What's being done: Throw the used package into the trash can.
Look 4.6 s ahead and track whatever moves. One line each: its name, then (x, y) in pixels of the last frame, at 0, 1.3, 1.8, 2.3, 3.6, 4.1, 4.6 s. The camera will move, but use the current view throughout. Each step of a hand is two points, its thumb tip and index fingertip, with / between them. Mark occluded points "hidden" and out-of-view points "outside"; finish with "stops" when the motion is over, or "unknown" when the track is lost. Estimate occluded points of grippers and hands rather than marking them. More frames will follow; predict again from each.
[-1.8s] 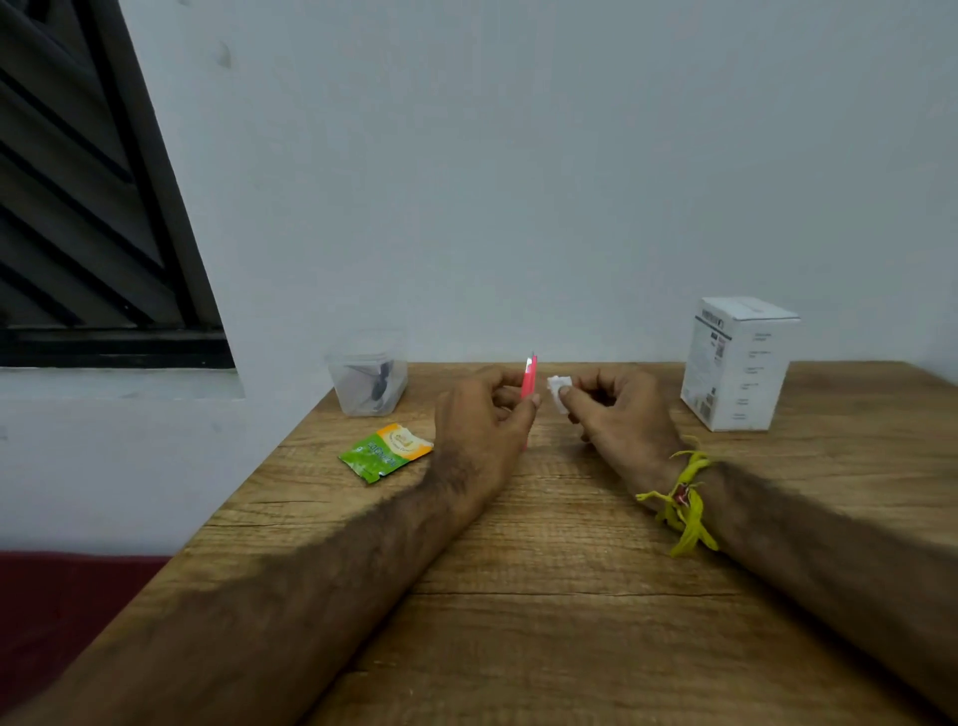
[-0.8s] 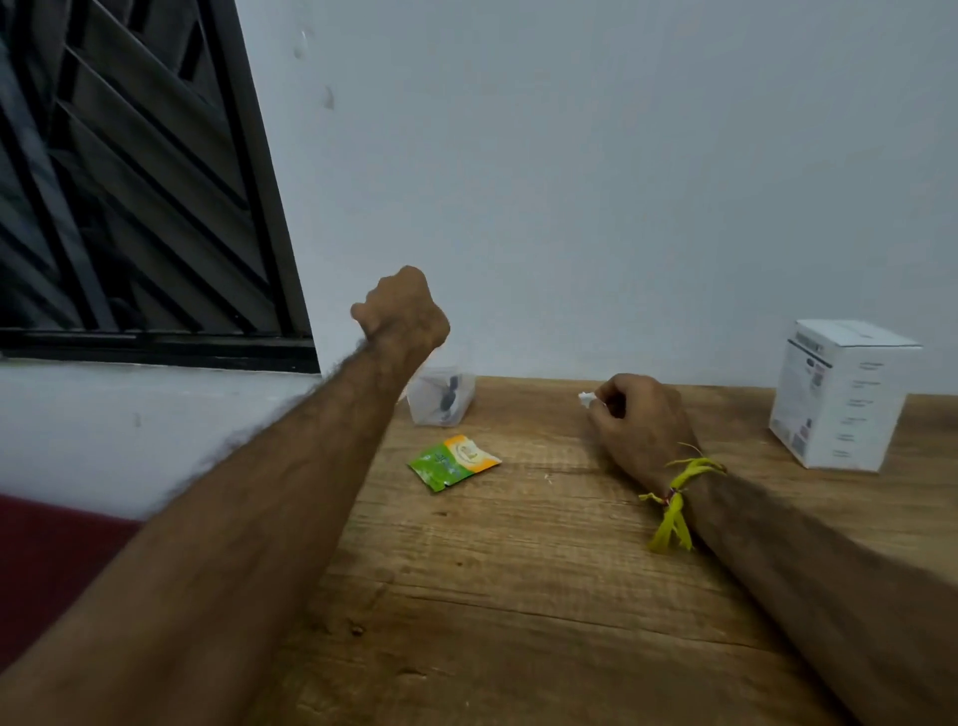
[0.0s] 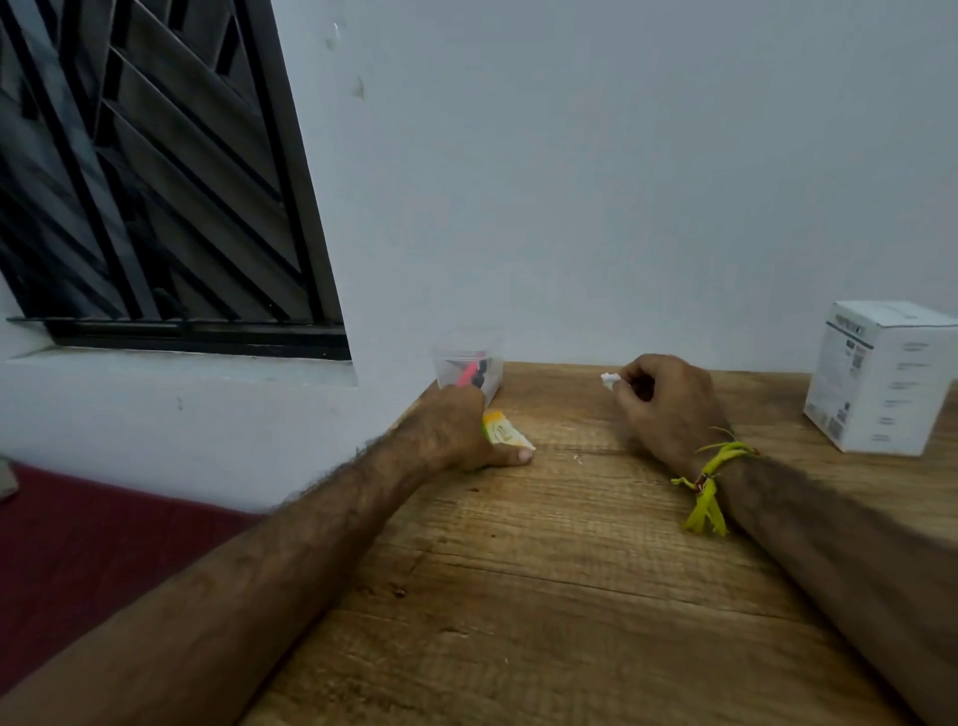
white alcohol pad: (611, 380) (566, 403) (565, 423) (562, 416) (564, 366) (548, 350) (530, 384)
green and orange sachet: (503, 433) (539, 443) (539, 444) (535, 437) (547, 402) (514, 382) (512, 381)
left hand: (529, 457)/(484, 401) (532, 412)/(555, 397) (533, 414)/(549, 416) (559, 443)/(552, 391) (569, 431)/(540, 358) (556, 405)/(525, 357) (537, 391)/(519, 351)
right hand: (609, 378)/(619, 392) (572, 406)/(567, 400) (571, 421)/(561, 416) (562, 413)/(556, 413) (563, 366)/(563, 376) (553, 348)/(551, 344) (528, 380)/(524, 371)

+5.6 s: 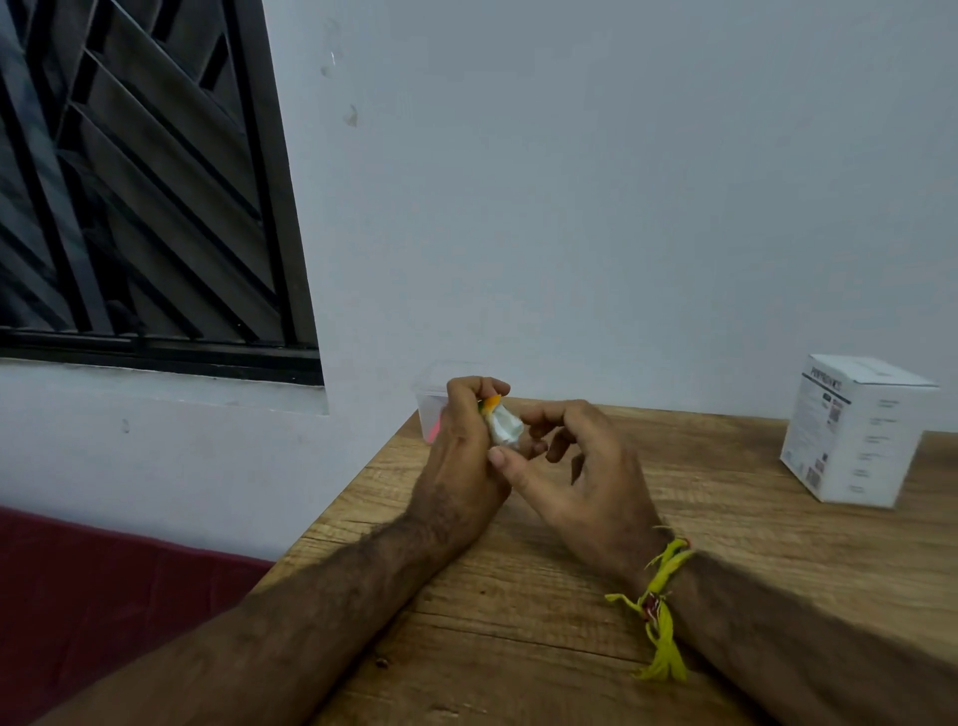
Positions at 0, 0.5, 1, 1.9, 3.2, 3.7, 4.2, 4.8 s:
green and orange sachet: (498, 421) (532, 409) outside hidden hidden hidden hidden hidden
white cardboard box: (853, 430) (853, 430) (853, 430) (853, 430) (853, 430) (853, 430) (873, 410) (821, 400)
left hand: (537, 440)/(501, 396) (549, 466)/(479, 360) (721, 611)/(652, 494) outside unknown
right hand: (497, 455)/(518, 417) (564, 414)/(575, 423) (868, 582)/(895, 613) unknown

